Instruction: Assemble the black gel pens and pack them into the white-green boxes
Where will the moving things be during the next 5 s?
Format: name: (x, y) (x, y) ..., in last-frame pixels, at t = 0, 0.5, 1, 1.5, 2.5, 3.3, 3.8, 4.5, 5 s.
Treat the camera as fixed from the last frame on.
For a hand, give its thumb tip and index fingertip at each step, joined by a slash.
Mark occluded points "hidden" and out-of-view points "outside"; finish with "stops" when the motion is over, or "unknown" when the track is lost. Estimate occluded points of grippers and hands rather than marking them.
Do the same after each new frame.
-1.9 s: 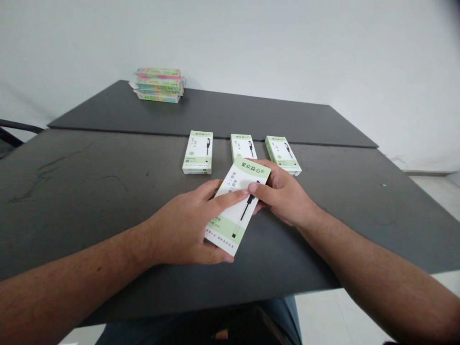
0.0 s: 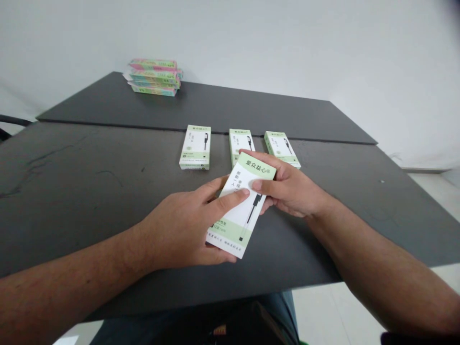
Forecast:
white-green pen box: (242, 203) (241, 199) (243, 190) (242, 201) (234, 209) stops
white-green pen box: (195, 147) (195, 147) (195, 147) (195, 147) (195, 147) (189, 142) (246, 167) (247, 175) (245, 177)
left hand: (228, 254)/(243, 192) (228, 244)/(238, 184) (226, 230)/(235, 177) (228, 247)/(241, 183) (221, 226)/(228, 200) (181, 156)/(183, 148) (225, 202)/(230, 193) (224, 207)/(232, 169) (208, 192)/(233, 172)
right hand: (248, 185)/(239, 152) (244, 170)/(239, 162) (254, 159)/(252, 152) (250, 170)/(245, 159) (245, 186)/(239, 168) (250, 178)/(249, 159) (267, 146)/(265, 134) (267, 145)/(264, 139) (266, 148)/(258, 146)

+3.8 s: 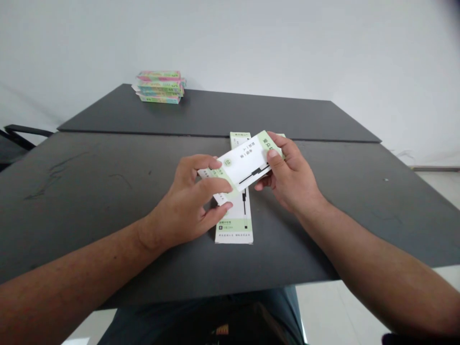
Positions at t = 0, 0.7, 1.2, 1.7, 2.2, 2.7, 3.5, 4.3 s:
white-green pen box: (243, 167) (244, 174) (242, 176) (238, 188) (247, 183) (246, 182) (240, 174) (243, 184)
left hand: (225, 201)/(228, 191) (224, 205)/(230, 169) (208, 191)/(230, 172) (234, 239)/(238, 183) (221, 215)/(241, 184) (215, 213)/(239, 188) (218, 214)/(233, 185) (221, 223)/(230, 186)
right hand: (263, 147)/(262, 135) (263, 146)/(261, 141) (263, 149)/(257, 147) (258, 154)/(253, 147) (260, 150)/(259, 147) (258, 152)/(257, 147) (256, 162)/(261, 141) (268, 165)/(268, 160)

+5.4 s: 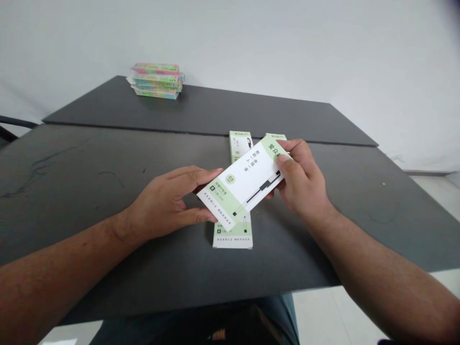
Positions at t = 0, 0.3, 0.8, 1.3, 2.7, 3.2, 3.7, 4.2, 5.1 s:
white-green pen box: (233, 210) (233, 210) (233, 210) (233, 210) (233, 210) (233, 209) (226, 206) (223, 204) (206, 200)
white-green pen box: (246, 180) (246, 176) (233, 159) (230, 177) (265, 184) (271, 209) (262, 205) (257, 204) (240, 200)
left hand: (218, 218)/(229, 170) (210, 194)/(216, 172) (202, 184)/(201, 135) (209, 194)/(226, 166) (206, 200)/(233, 191) (228, 260)/(246, 212) (220, 241)/(237, 208) (222, 234)/(229, 215) (216, 231)/(214, 211)
right hand: (274, 155)/(271, 149) (275, 148)/(274, 145) (261, 162)/(268, 140) (260, 166)/(258, 136) (272, 150)/(267, 144) (262, 180)/(257, 178) (257, 176)/(255, 176) (253, 179)/(250, 171) (251, 178)/(248, 164)

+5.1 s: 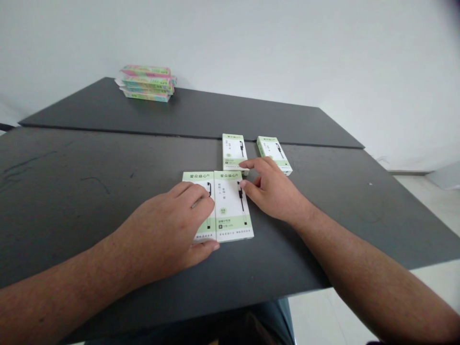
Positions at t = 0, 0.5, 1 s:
white-green pen box: (274, 155) (273, 155) (253, 142)
left hand: (208, 237)/(206, 216) (213, 235)/(203, 217) (195, 188)/(197, 153)
right hand: (244, 181)/(240, 168) (264, 169)/(269, 148) (260, 171)/(252, 136)

